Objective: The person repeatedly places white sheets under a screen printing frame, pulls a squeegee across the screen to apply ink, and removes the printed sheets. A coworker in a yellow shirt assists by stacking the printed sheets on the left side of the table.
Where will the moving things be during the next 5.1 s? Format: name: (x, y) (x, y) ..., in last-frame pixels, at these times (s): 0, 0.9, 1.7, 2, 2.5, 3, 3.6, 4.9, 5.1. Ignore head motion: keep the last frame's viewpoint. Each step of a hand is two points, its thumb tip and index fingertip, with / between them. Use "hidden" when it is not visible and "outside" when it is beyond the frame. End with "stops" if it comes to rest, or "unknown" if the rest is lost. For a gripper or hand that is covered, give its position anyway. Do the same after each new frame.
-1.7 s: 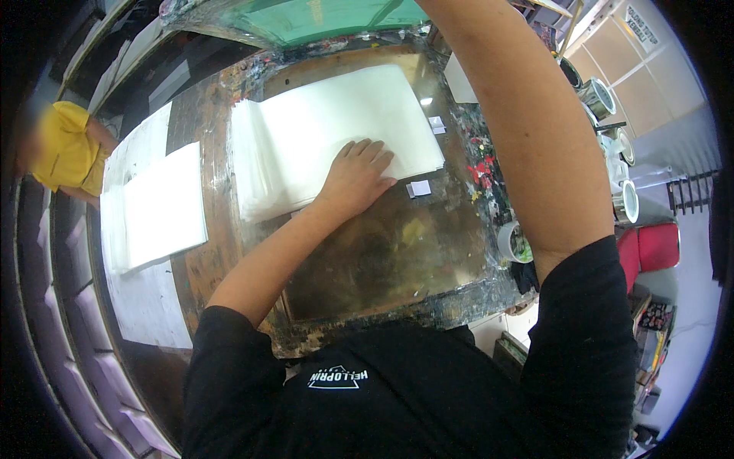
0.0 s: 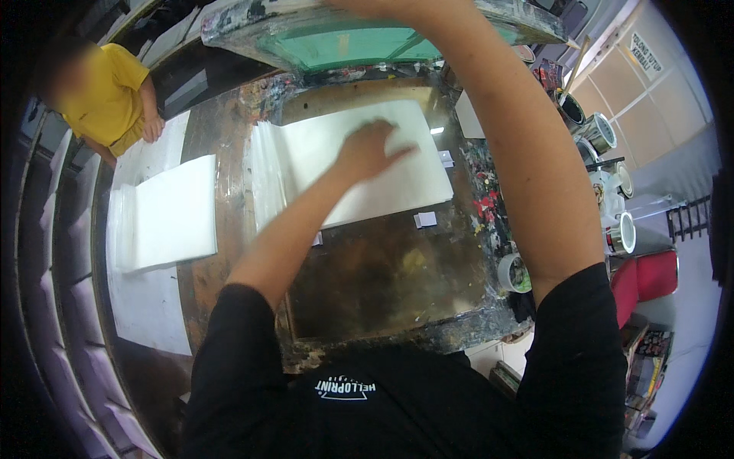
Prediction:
screen printing frame with green mesh: (356, 41) (362, 56) (357, 50) (360, 49) (362, 42) (358, 42) (366, 56) (370, 58) (358, 50)
stack of white sheets: (350, 166) (350, 166) (356, 167) (353, 172) (351, 171) (350, 170) (346, 171) (354, 169) (268, 186)
left hand: (410, 157)/(392, 131) (314, 222)/(316, 191) (363, 123)/(345, 95) (354, 131)/(331, 113) (436, 188)/(428, 151) (439, 193)/(430, 157) (306, 234)/(307, 219) (375, 121)/(360, 106) (366, 114)/(344, 88)

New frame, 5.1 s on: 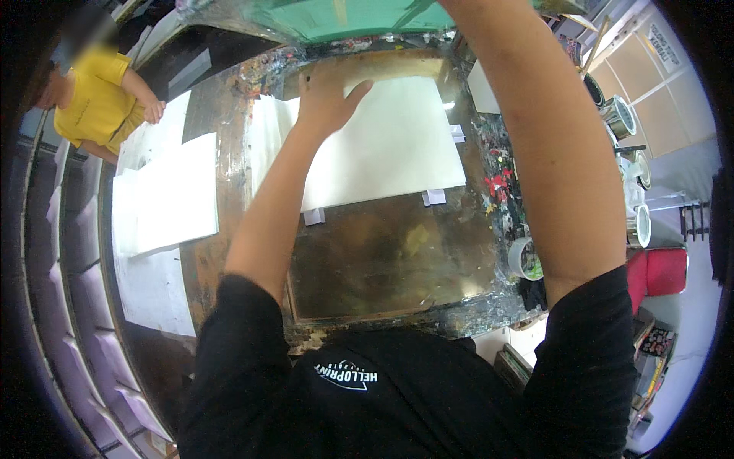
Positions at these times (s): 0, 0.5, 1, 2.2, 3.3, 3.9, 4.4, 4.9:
screen printing frame with green mesh: (356, 16) (388, 117) (387, 130) (383, 121) (350, 22) (363, 23) (360, 20) (350, 26)
wooden squeegee: hidden (362, 141) (380, 206) (373, 162) hidden hidden hidden hidden
translucent white sheet: hidden hidden hidden hidden (360, 141) (221, 161) (139, 145) (139, 145)
left hand: (371, 86)/(349, 60) (352, 205)/(313, 158) (360, 238)/(309, 194) (348, 229)/(306, 193) (374, 208)/(317, 177) (253, 160)/(226, 134) (411, 195)/(417, 171) (416, 192)/(417, 164)
right hand: outside (375, 149)/(379, 123) (400, 219)/(387, 197) (382, 176)/(389, 154) outside outside outside outside

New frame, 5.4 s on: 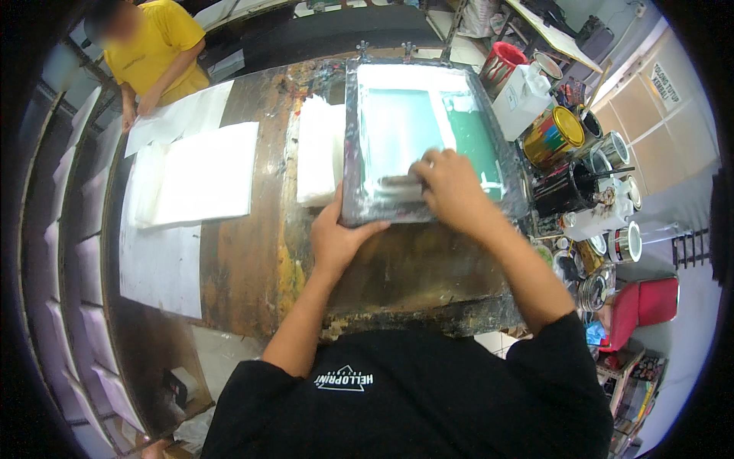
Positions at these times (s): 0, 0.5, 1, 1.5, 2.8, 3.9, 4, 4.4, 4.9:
screen printing frame with green mesh: (427, 135) (418, 140) (422, 135) (433, 97) (441, 52) (440, 35) (439, 35) (432, 45) (427, 52)
wooden squeegee: (407, 184) (392, 113) (400, 139) (420, 83) hidden hidden hidden hidden hidden
translucent white sheet: (398, 155) (398, 155) (398, 155) (398, 155) (407, 149) (122, 131) stops
left hand: (388, 221)/(346, 183) (382, 243)/(341, 196) (381, 233)/(342, 193) (383, 177)/(336, 132) (395, 160)/(358, 134) (467, 193)/(460, 165) (468, 193)/(461, 166) (452, 179)/(443, 151) (412, 176)/(397, 146)
right hand: (427, 188)/(419, 170) (405, 120)/(398, 109) (406, 148)/(408, 132) (386, 82)/(434, 76) (381, 5)/(429, 20) outside outside outside/(438, 3) outside/(433, 15)

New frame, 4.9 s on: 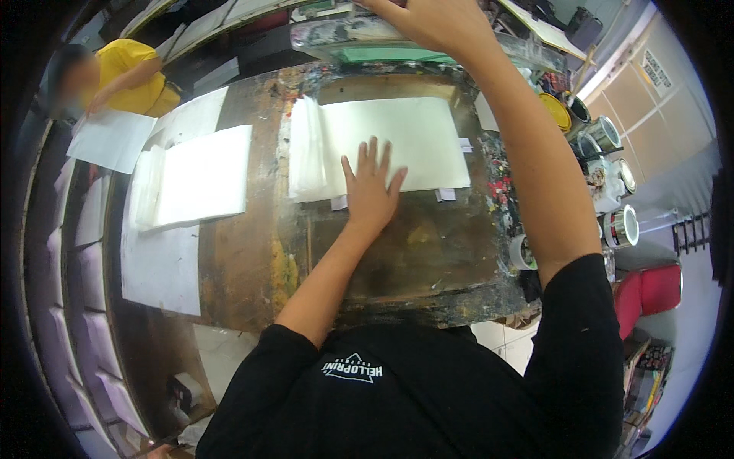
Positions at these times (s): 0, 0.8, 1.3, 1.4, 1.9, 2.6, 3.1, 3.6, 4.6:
screen printing frame with green mesh: (401, 46) (409, 135) (406, 130) (408, 129) (415, 99) (409, 47) (413, 54) (410, 48) (411, 42)
wooden squeegee: hidden (387, 169) (380, 92) (384, 106) (392, 108) (393, 54) (392, 15) (390, 6) hidden
translucent white sheet: (383, 145) (383, 145) (383, 145) (383, 145) (383, 145) (383, 145) (382, 142) (386, 139) (254, 117)
left hand: (400, 169)/(384, 141) (371, 232)/(334, 189) (370, 231)/(335, 189) (369, 229)/(334, 188) (338, 145)/(315, 127) (321, 185)/(315, 186) (318, 184)/(314, 174) (326, 186)/(318, 185) (429, 183)/(422, 154)
right hand: outside/(407, 11) (403, 179)/(395, 161) (388, 99)/(384, 87) (393, 114)/(390, 103) (371, 108)/(413, 97) outside/(414, 24) (358, 13)/(409, 27) (357, 3)/(414, 26) outside/(407, 2)

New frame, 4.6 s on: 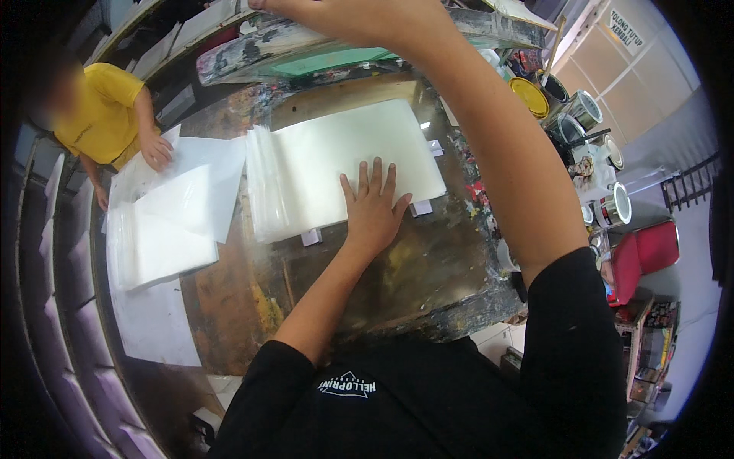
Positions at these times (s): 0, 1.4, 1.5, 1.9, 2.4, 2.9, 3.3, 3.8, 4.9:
screen printing frame with green mesh: (350, 55) (347, 51) (341, 51) (362, 129) (370, 149) (367, 141) (369, 147) (355, 83) (353, 64)
wooden squeegee: hidden hidden hidden (350, 154) (356, 184) (337, 107) (362, 200) hidden (316, 27)
left hand: (402, 195)/(390, 165) (418, 192)/(401, 162) (423, 197)/(397, 161) (343, 210)/(278, 164) (354, 260)/(302, 217) (353, 258)/(301, 218) (345, 237)/(293, 204) (294, 230)/(281, 228) (281, 216)/(278, 210)
right hand: outside/(340, 5) outside outside (359, 159)/(365, 125) (373, 190)/(361, 174) (348, 116)/(344, 104) (360, 217)/(379, 185) (278, 41)/(359, 49) (276, 36)/(352, 39)

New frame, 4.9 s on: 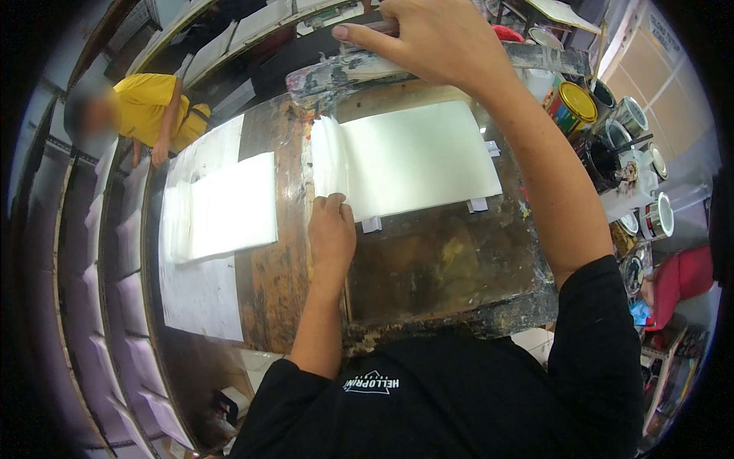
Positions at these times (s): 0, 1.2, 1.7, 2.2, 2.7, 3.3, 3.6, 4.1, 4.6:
screen printing frame with green mesh: (419, 63) (415, 50) (419, 42) (418, 47) (418, 44) (411, 45) (403, 53) (418, 58) (414, 51)
translucent white sheet: (405, 158) (270, 164) (270, 164) (270, 164) (270, 164) hidden hidden hidden hidden
left hand: (344, 203)/(340, 197) (432, 200)/(424, 170) (482, 179)/(467, 168) (456, 192)/(456, 169) (447, 167)/(446, 148) (483, 193)/(474, 171) (432, 112)/(421, 102) (420, 116)/(407, 107) (419, 122)/(394, 94)
right hand: (350, 34)/(416, 41) (333, 3)/(407, 16) outside outside/(400, 9) (334, 2)/(405, 12) outside/(412, 10) outside/(408, 7) outside outside/(407, 11)

